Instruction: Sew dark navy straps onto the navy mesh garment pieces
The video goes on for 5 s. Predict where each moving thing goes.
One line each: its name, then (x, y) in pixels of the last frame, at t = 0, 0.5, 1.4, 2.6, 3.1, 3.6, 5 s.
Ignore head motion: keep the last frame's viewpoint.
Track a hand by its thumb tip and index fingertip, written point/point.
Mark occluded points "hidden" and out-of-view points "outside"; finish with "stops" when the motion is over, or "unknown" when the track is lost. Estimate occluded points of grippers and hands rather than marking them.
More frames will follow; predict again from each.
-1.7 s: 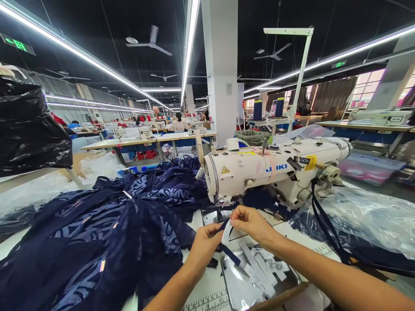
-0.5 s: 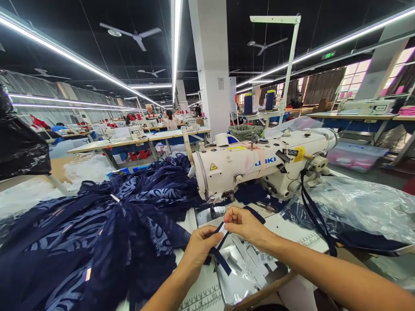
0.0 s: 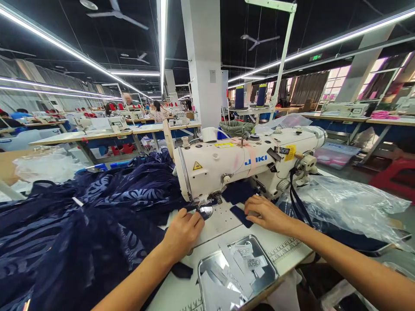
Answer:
dark navy garment strap: (195, 211) (197, 232) (197, 233) (201, 232) (201, 226) (201, 220) (202, 217)
small navy fabric tab: (241, 216) (222, 216) (205, 225) (201, 228) (198, 218) (198, 214) (198, 213)
left hand: (196, 220)/(200, 226) (196, 236)/(192, 242) (193, 237)/(191, 246) (197, 236)/(197, 239) (199, 244)/(199, 246) (205, 231)/(205, 235) (203, 224)/(205, 227)
right hand: (248, 216)/(247, 217) (229, 214)/(223, 219) (210, 223)/(208, 229) (206, 230)/(201, 236) (212, 228)/(203, 230) (213, 220)/(202, 219) (213, 215)/(201, 214)

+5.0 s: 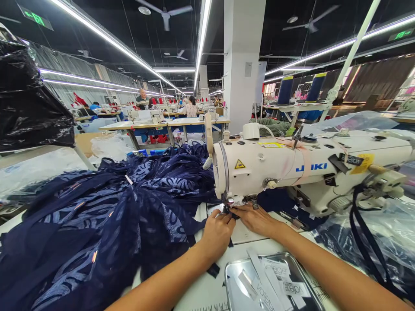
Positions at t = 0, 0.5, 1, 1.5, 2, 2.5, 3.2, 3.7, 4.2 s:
dark navy garment strap: (230, 214) (229, 214) (227, 221) (228, 224) (226, 220) stops
left hand: (231, 221)/(232, 225) (231, 226)/(233, 226) (216, 212)/(223, 214) (218, 206)/(219, 211) (202, 175)/(207, 167) (205, 165)/(211, 165) (210, 167)/(210, 159) (201, 168)/(205, 168) (197, 165)/(200, 168)
right hand: (242, 214)/(228, 211) (242, 218)/(228, 212) (240, 218)/(227, 213) (236, 220)/(226, 215) stops

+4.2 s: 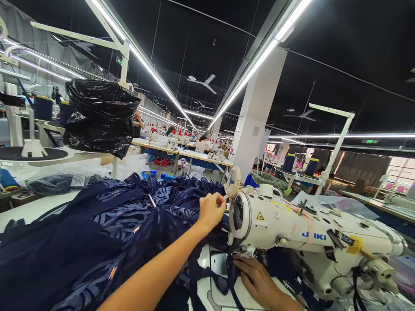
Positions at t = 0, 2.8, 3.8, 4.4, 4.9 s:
dark navy garment strap: (231, 270) (231, 270) (237, 269) (240, 267) (240, 272)
right hand: (241, 274)/(231, 264) (245, 274)/(232, 263) (247, 271)/(250, 281) (293, 284)/(292, 289) (303, 288)/(297, 291)

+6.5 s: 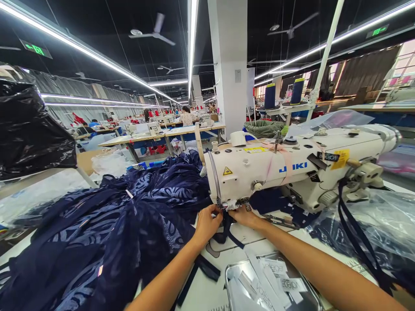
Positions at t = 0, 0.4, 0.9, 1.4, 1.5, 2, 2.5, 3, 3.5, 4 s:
left hand: (219, 213)/(223, 216) (220, 213)/(224, 215) (220, 213)/(224, 213) (221, 210)/(225, 211) (221, 210)/(225, 210) (224, 217)/(228, 219) (224, 222)/(229, 224) (219, 218)/(225, 218) stops

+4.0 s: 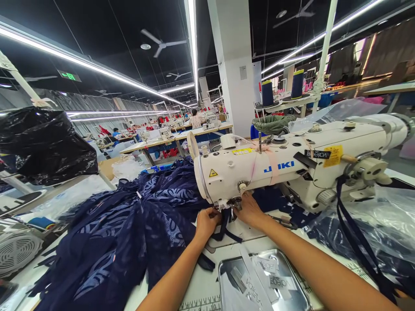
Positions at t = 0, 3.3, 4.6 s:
right hand: (236, 207)/(231, 205) (230, 211)/(225, 213) (230, 212)/(228, 217)

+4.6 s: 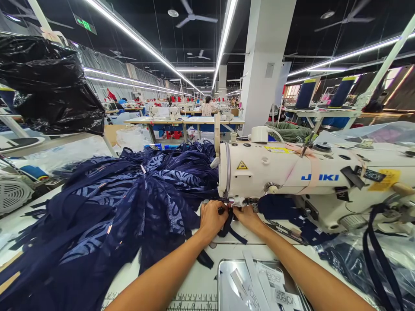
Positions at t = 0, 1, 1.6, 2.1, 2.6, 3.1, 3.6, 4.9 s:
left hand: (223, 212)/(227, 212) (223, 211)/(227, 211) (224, 210)/(227, 210) (225, 210)/(227, 210) (222, 212)/(226, 210) (226, 219)/(230, 223) (220, 206)/(224, 206) (219, 227)/(230, 226)

